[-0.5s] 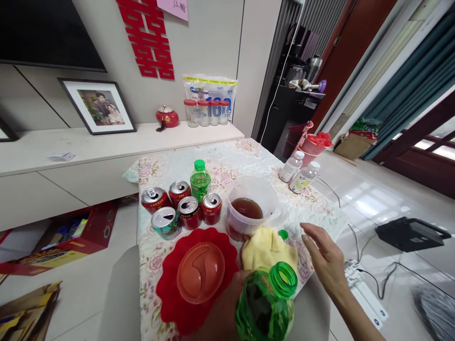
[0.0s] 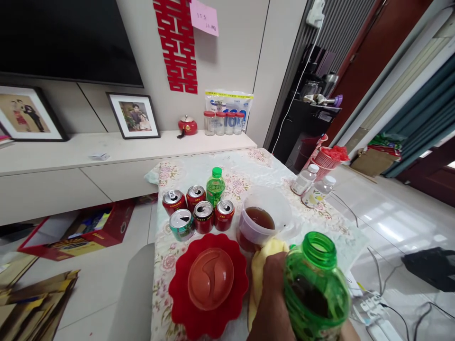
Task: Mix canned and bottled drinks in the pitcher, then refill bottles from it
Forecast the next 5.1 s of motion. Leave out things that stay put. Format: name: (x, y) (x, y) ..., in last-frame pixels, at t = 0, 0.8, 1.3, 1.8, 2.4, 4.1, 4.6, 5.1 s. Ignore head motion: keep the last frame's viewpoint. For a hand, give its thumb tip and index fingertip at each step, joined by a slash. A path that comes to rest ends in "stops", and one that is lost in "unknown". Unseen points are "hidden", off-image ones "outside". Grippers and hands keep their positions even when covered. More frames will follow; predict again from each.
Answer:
green tea bottle: (304, 276) (335, 229) (334, 223) (334, 220) (332, 215) hidden hidden (321, 199)

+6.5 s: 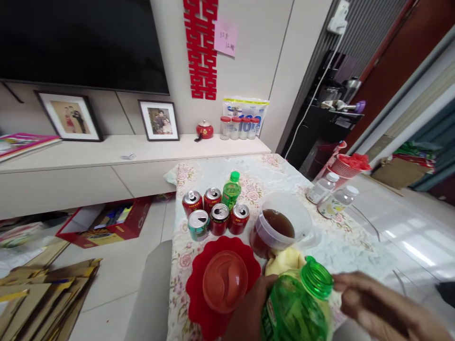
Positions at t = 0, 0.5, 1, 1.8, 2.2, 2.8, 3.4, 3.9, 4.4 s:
green tea bottle: (299, 305) (267, 312) (269, 311) (272, 308) (272, 304) (274, 306) (279, 314) (290, 277) (263, 177)
green bottle cap: (310, 259) (314, 264) (327, 271) (314, 289) (312, 285) (313, 285) (321, 295) (298, 205) (286, 158)
left hand: (294, 320)/(286, 282) outside/(266, 282) unknown

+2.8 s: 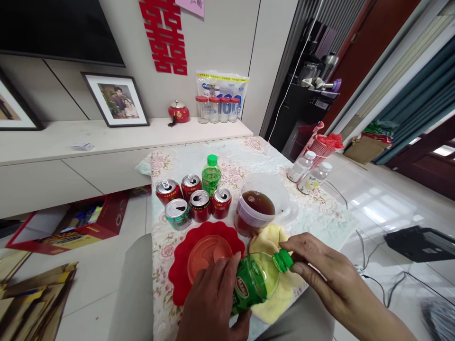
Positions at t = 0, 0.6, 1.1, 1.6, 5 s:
green tea bottle: (255, 279) (258, 286) (257, 258) (238, 157) (235, 183)
green bottle cap: (286, 259) (292, 267) (275, 183) (266, 136) (239, 166)
clear plastic bottle: (314, 178) (314, 178) (314, 178) (314, 178) (257, 316)
left hand: (232, 296)/(238, 256) (240, 303)/(244, 257) (239, 283)/(200, 242) (197, 279)/(209, 255) unknown
right hand: (296, 265)/(283, 253) (301, 278)/(286, 253) unknown

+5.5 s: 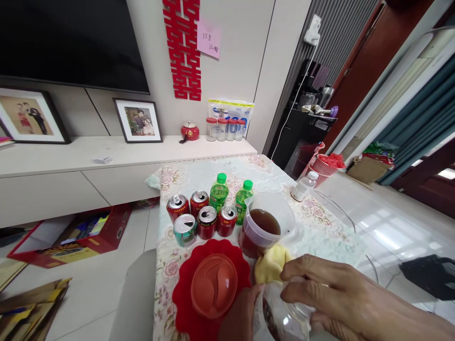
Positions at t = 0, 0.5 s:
clear plastic bottle: (283, 315) (275, 311)
right hand: (315, 327)/(276, 296) (311, 243)/(305, 230)

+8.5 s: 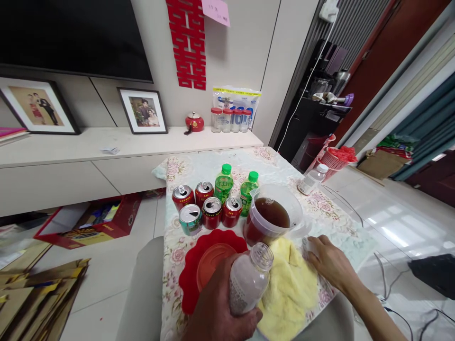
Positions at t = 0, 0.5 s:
clear plastic bottle: (249, 279) (263, 296)
white bottle cap: (306, 243) (294, 285)
left hand: (246, 308)/(246, 257) (245, 316)/(253, 264)
right hand: (312, 249)/(308, 245) (301, 296)/(282, 265)

